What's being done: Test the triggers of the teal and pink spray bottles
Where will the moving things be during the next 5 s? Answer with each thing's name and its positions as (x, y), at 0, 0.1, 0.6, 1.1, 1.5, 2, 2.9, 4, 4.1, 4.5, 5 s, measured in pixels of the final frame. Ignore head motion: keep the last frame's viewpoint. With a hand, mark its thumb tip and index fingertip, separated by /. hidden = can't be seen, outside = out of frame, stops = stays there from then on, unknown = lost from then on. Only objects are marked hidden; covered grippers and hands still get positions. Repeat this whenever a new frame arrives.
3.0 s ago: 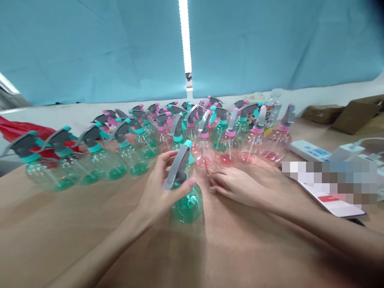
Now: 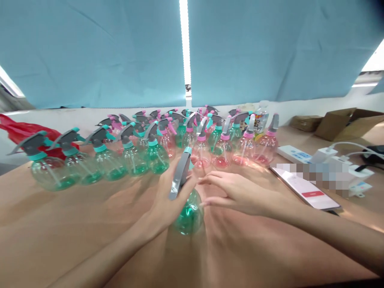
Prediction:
teal spray bottle with grey trigger head: (187, 198) (188, 195) (195, 175) (196, 163) stops
left hand: (197, 175)/(197, 167) (194, 175)/(199, 164) (198, 168)/(199, 167) (200, 170)/(204, 163) (197, 168)/(196, 169) (198, 167)/(203, 163) (202, 166)/(206, 158) stops
right hand: (203, 205)/(199, 187) (216, 194)/(213, 188) (211, 190)/(203, 183) (209, 187)/(202, 179) stops

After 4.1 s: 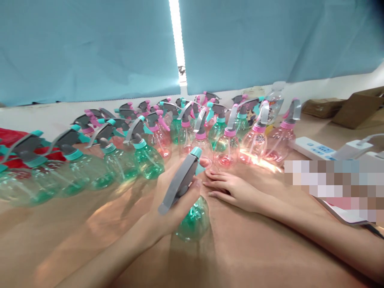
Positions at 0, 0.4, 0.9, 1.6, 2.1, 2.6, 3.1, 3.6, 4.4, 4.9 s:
left hand: (200, 181)/(207, 169) (201, 182)/(208, 166) (201, 183)/(206, 166) (199, 182)/(209, 166) (196, 186)/(202, 180) (201, 182)/(209, 164) stops

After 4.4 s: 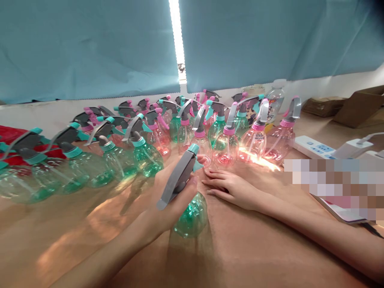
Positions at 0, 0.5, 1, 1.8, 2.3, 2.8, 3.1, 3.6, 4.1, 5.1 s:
left hand: (198, 177)/(206, 158) (197, 175)/(207, 160) (198, 177)/(208, 166) (198, 177)/(207, 164) unknown

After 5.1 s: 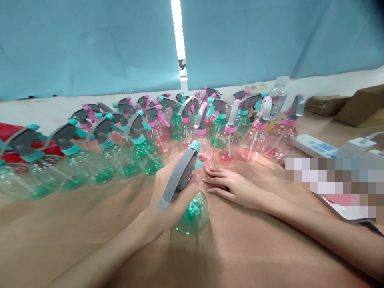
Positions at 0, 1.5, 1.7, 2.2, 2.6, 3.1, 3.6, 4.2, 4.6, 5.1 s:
left hand: (198, 177)/(205, 165) (196, 178)/(189, 185) (196, 178)/(188, 185) (198, 174)/(202, 162) (198, 174)/(200, 169) (197, 176)/(202, 168) (197, 175)/(201, 168) (198, 174)/(203, 164) (199, 173)/(204, 167) (195, 174)/(185, 183)

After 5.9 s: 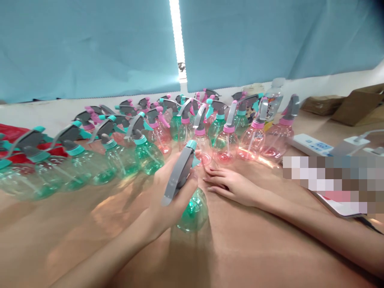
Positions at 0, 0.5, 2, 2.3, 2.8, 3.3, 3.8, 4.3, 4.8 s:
teal spray bottle with grey trigger head: (189, 192) (186, 193) (172, 146) stops
pink spray bottle with grey trigger head: (200, 139) (200, 139) (200, 139) (200, 139) (200, 139) (200, 139) (200, 143) (197, 182) (189, 204)
left hand: (196, 172)/(191, 180) (195, 171)/(189, 181) (165, 200)/(172, 195) (169, 203)/(175, 192) (171, 205)/(175, 193) (171, 198)/(177, 193) (174, 204)/(181, 200) (204, 180)/(190, 148) (197, 185)/(204, 165)
right hand: (211, 189)/(203, 182) (201, 221)/(193, 182) (170, 155)/(175, 148) (170, 154)/(174, 141) (193, 157)/(190, 145) (199, 147)/(204, 128) (192, 145)/(200, 141) (191, 195)/(194, 174) (216, 202)/(208, 181)

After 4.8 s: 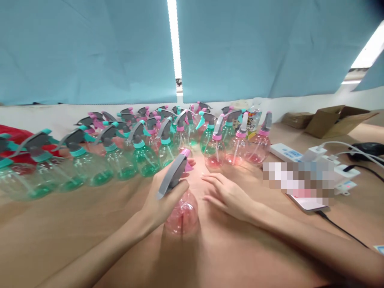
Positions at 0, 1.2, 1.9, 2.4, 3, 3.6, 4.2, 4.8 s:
pink spray bottle with grey trigger head: (181, 198) (183, 184) (185, 181) stops
left hand: (187, 181)/(194, 166) (188, 171)/(192, 171) (195, 170)/(197, 152) (194, 170)/(197, 154) (195, 171)/(197, 154) (195, 169)/(197, 160) stops
right hand: (204, 200)/(198, 181) (201, 191)/(195, 180) stops

